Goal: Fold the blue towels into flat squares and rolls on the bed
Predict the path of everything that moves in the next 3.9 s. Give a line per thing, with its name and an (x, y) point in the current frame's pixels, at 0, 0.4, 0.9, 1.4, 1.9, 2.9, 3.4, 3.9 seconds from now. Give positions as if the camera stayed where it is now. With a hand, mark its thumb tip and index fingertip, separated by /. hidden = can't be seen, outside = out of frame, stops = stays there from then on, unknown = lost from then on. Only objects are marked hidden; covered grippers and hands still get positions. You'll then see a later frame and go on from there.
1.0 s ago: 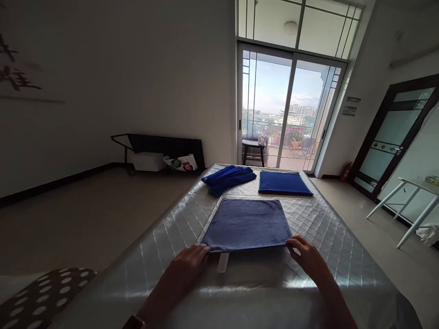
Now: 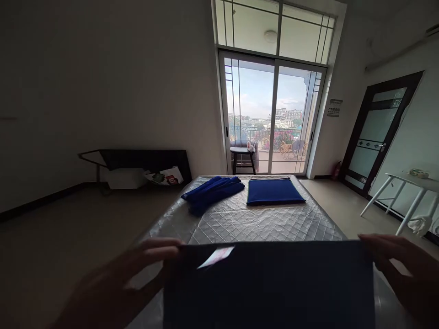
gray-blue towel with white tag: (269, 288) (274, 180) (272, 189) stops
royal blue towel: (217, 196) (217, 196) (217, 196) (217, 196) (217, 196) (216, 245) (216, 301) (227, 304)
left hand: (180, 253)/(195, 237) (239, 154)/(238, 152) (250, 198)/(253, 198) (251, 202)/(253, 202) (234, 196)/(234, 194) unknown
right hand: (357, 244)/(348, 231) (307, 151)/(308, 154) (298, 194)/(295, 194) (299, 199)/(297, 198) (300, 199)/(298, 199) (281, 213)/(279, 215) (215, 318)/(226, 298) outside/(249, 306)

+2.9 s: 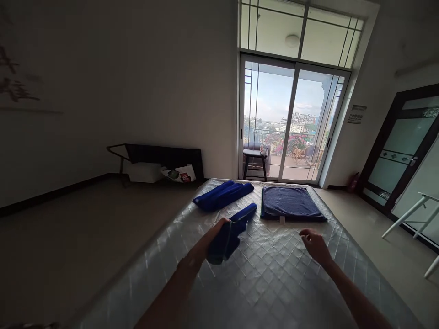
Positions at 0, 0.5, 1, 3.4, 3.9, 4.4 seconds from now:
royal blue towel: (229, 272) outside outside (259, 230) (257, 280) (256, 284)
right hand: (302, 234)/(299, 236) outside outside unknown

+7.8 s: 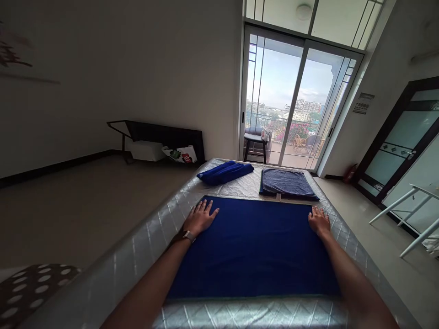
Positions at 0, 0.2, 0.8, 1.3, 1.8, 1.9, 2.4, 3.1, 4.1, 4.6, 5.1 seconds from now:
left hand: (216, 209)/(210, 201) (218, 209)/(211, 201) (274, 221)/(273, 212) (246, 226)/(242, 215) (203, 228)/(195, 216) (203, 229)/(195, 216) (281, 251)/(279, 232) (200, 252)/(197, 235) (173, 269)/(190, 257) (192, 252)/(188, 235) (277, 219)/(277, 211)
right hand: (310, 212)/(312, 206) (310, 216)/(310, 209) (308, 226)/(310, 217) (307, 225)/(311, 216) (310, 230)/(312, 220) (308, 240)/(312, 228) (308, 248)/(313, 234) (308, 248)/(313, 234) (303, 212)/(305, 205) stops

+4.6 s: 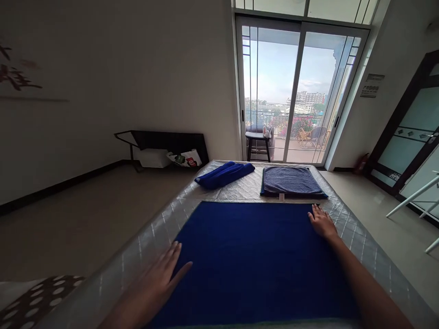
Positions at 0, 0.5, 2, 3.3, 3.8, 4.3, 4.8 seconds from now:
royal blue towel: (257, 250) (257, 250) (257, 250) (251, 241) (208, 254) (268, 254) (274, 253)
left hand: (189, 264)/(186, 244) (282, 221)/(281, 212) (180, 240)/(174, 239) unknown
right hand: (309, 213)/(312, 204) (309, 212)/(312, 204) (310, 211)/(312, 203) (200, 200)/(205, 200) (184, 177)/(190, 183) (284, 187)/(284, 193) (301, 202)/(299, 203)

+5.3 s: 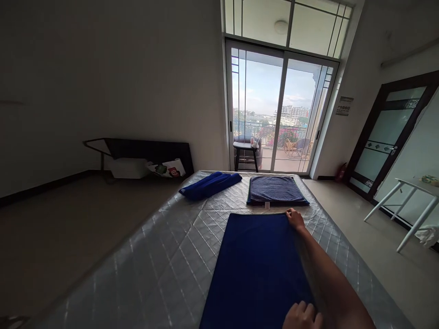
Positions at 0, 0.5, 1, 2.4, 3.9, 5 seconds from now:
left hand: (320, 312)/(312, 322) (238, 257)/(239, 242) (243, 225)/(246, 217) (242, 223)/(242, 214) (232, 243)/(232, 229) (231, 242)/(230, 229)
right hand: (287, 211)/(285, 211) (275, 228)/(280, 218) (258, 224)/(262, 213) (276, 218)/(282, 210) stops

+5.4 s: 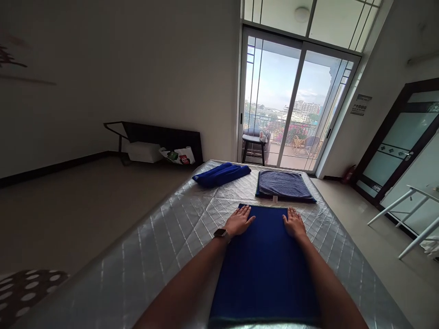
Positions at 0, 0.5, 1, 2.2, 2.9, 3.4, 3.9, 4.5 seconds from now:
left hand: (252, 217)/(250, 208) (250, 215)/(248, 206) (247, 215)/(248, 206) (247, 215)/(248, 206) (247, 215)/(248, 205) (251, 216)/(251, 207) (256, 239)/(253, 224) (252, 236)/(253, 224)
right hand: (283, 215)/(288, 207) (281, 214)/(285, 205) (264, 214)/(269, 206) (285, 213)/(290, 205) (284, 221)/(290, 213) (285, 220)/(291, 212) (286, 220)/(291, 212) (252, 238)/(257, 224)

